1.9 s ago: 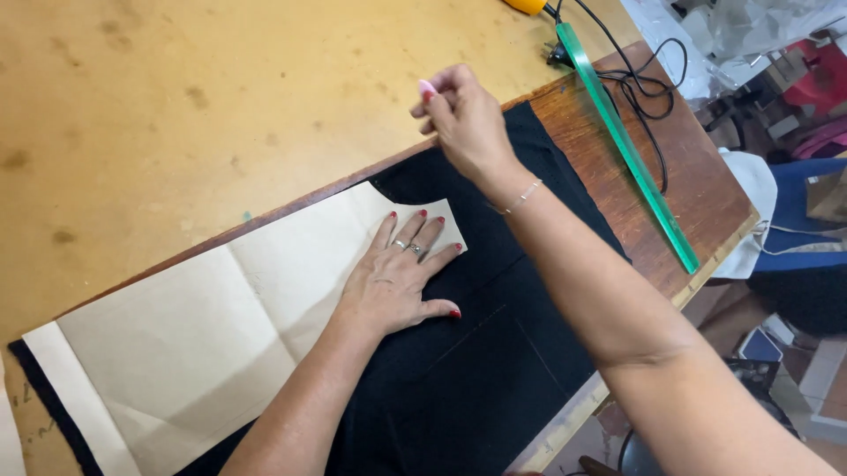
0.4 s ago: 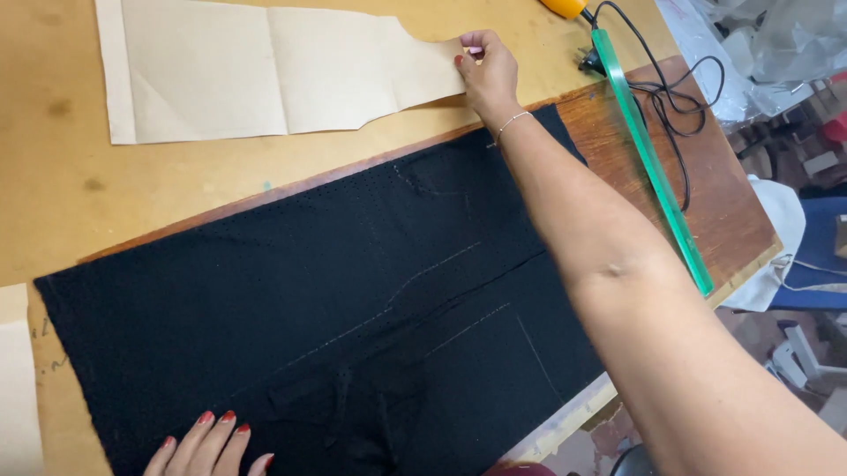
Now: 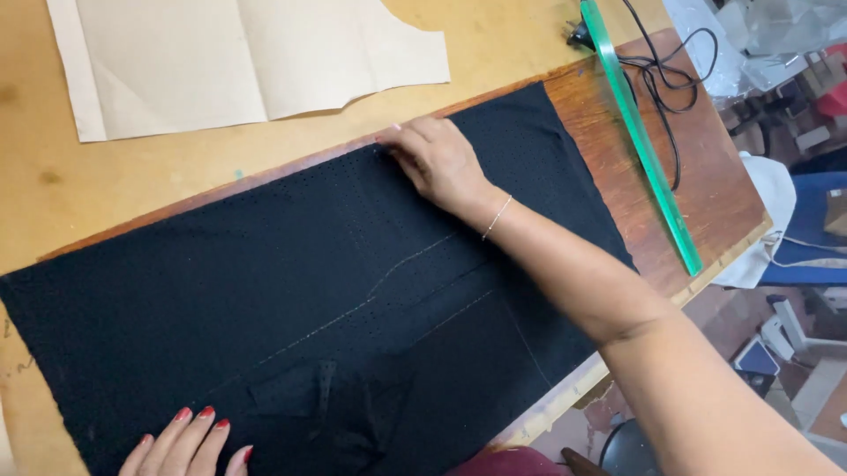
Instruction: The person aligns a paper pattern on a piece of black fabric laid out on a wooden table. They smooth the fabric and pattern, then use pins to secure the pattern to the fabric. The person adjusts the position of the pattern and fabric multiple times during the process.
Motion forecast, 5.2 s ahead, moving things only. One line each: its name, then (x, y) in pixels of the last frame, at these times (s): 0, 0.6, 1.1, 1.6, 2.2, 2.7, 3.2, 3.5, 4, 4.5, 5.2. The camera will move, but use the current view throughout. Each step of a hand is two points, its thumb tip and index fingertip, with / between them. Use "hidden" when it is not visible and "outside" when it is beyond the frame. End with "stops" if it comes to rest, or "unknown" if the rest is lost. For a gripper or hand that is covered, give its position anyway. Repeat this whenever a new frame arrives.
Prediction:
beige paper pattern with shallow neckline: (4, 452) (4, 452) (4, 452) (4, 452) (4, 452) (4, 452) outside outside (394, 403) (394, 410) (345, 357)
black perforated fabric: (337, 297) (337, 297) (337, 297) (377, 319) (369, 318) (372, 341) (395, 327) stops
small pink tailor's chalk: (397, 128) (410, 232) (421, 324) (393, 410) outside (399, 437) outside hidden hidden hidden hidden
left hand: (240, 446)/(222, 425) (238, 442)/(226, 433) outside/(234, 474) outside outside outside outside outside outside outside outside
right hand: (396, 145)/(385, 130) (402, 339)/(399, 298) (410, 354)/(398, 335) outside outside (406, 445)/(382, 432) outside outside (521, 449)/(538, 392) (570, 377)/(574, 367) (545, 358)/(542, 350)

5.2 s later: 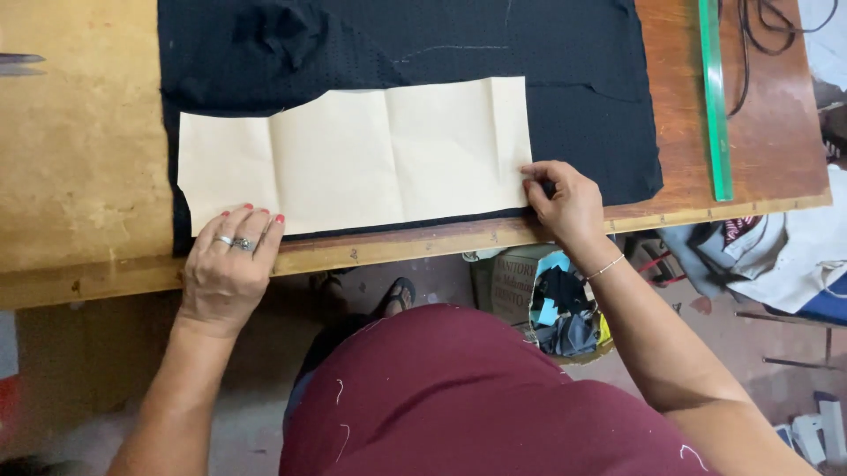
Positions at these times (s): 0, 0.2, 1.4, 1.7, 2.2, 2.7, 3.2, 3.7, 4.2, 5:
beige paper pattern with shallow neckline: (357, 159) (358, 163) (334, 171) (344, 167) (346, 166) (348, 166) (347, 172) (355, 175) (361, 173) (349, 170)
left hand: (278, 223)/(280, 222) (276, 230)/(278, 227) (237, 272)/(239, 246) (255, 255)/(259, 244) (253, 253)/(264, 237) (265, 230)/(270, 228) (257, 238)/(260, 237) (254, 243)/(253, 234) (311, 204)/(273, 190) (315, 210)/(277, 159)
right hand: (528, 183)/(528, 175) (524, 192)/(520, 184) (516, 196)/(509, 174) (526, 199)/(517, 178) (522, 198)/(513, 178) stops

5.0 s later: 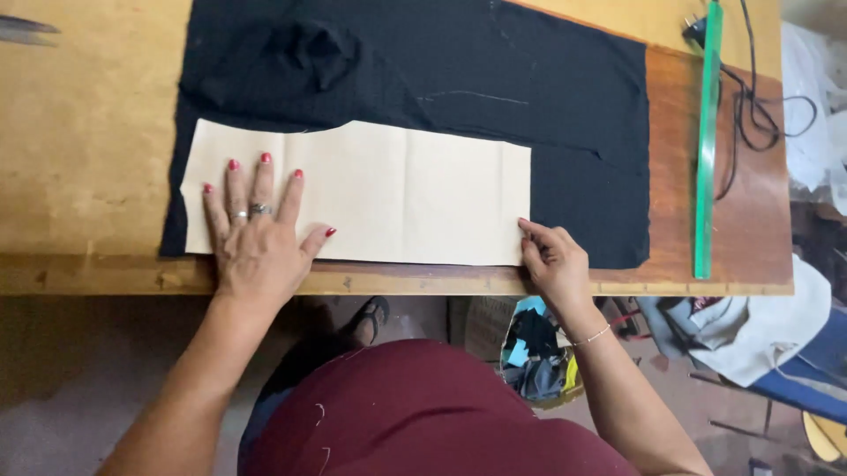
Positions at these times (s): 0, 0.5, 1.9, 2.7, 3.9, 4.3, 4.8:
small pink tailor's chalk: hidden hidden (206, 126) (188, 194) hidden hidden hidden
left hand: (326, 232)/(296, 175) (331, 232)/(293, 181) (317, 231)/(285, 168) (319, 235)/(302, 211) (335, 234)/(312, 199) (316, 225)/(289, 206) (332, 217)/(292, 171)
right hand: (525, 243)/(521, 223) (526, 247)/(521, 227) (200, 139)/(181, 113) (194, 196)/(175, 194) (128, 222)/(140, 232) (133, 231)/(154, 227) (117, 216)/(133, 217)

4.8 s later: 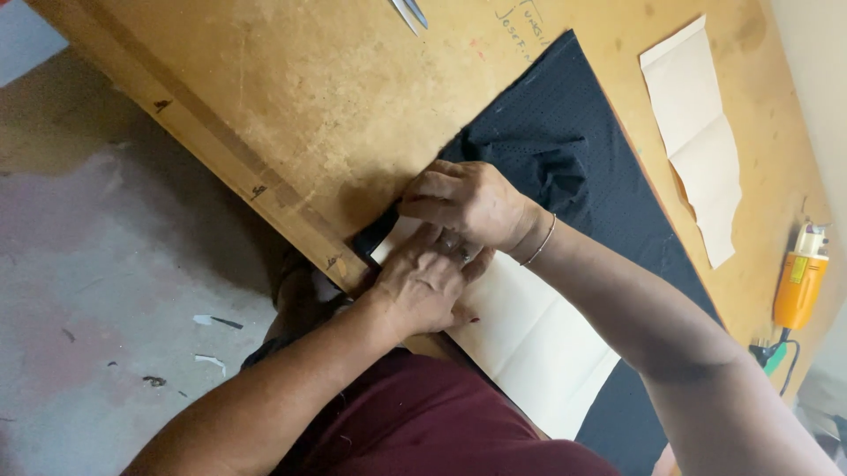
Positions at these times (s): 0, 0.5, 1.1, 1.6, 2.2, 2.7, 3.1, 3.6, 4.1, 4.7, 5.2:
black perforated fabric: (585, 231) (585, 231) (585, 231) (585, 231) (585, 231) (585, 231) (601, 256) stops
small pink tailor's chalk: hidden (441, 162) hidden hidden (487, 157) (611, 186) (597, 192) (588, 206) (604, 225) (493, 182) (491, 173)
left hand: (505, 316)/(492, 248) (477, 316)/(492, 249) (488, 319)/(460, 282) (502, 311)/(506, 257) (481, 316)/(494, 249) (484, 317)/(500, 256) (483, 318)/(508, 256) (482, 318)/(517, 253) (479, 317)/(517, 254) (480, 316)/(486, 266) (486, 314)/(468, 280)
right hand: (405, 214)/(399, 214) (457, 160)/(440, 157) (453, 195)/(435, 190) (446, 197)/(434, 191) (492, 158)/(482, 157) (613, 212)/(609, 185) (573, 209)/(582, 198) (566, 217)/(576, 209) (586, 243)/(595, 218) (497, 188)/(498, 181) (498, 181)/(495, 175)

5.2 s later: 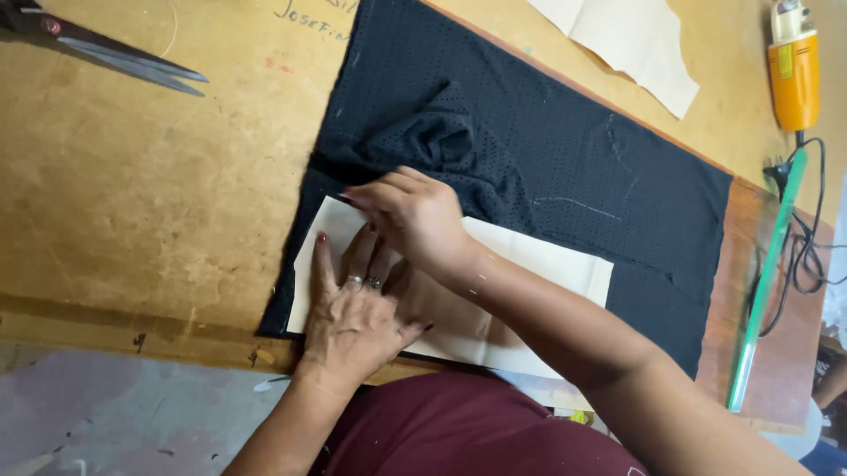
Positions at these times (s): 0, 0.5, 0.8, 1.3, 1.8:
small pink tailor's chalk: (347, 196) (401, 214) (408, 213) (483, 207) (464, 216)
left hand: (428, 322)/(403, 293) (432, 323)/(421, 259) (433, 324)/(423, 257) (433, 324)/(428, 252) (433, 326)/(428, 250)
right hand: (360, 199)/(352, 196) (406, 223)/(402, 217) (418, 224)/(411, 219) (489, 213)/(485, 207) (470, 226)/(460, 217)

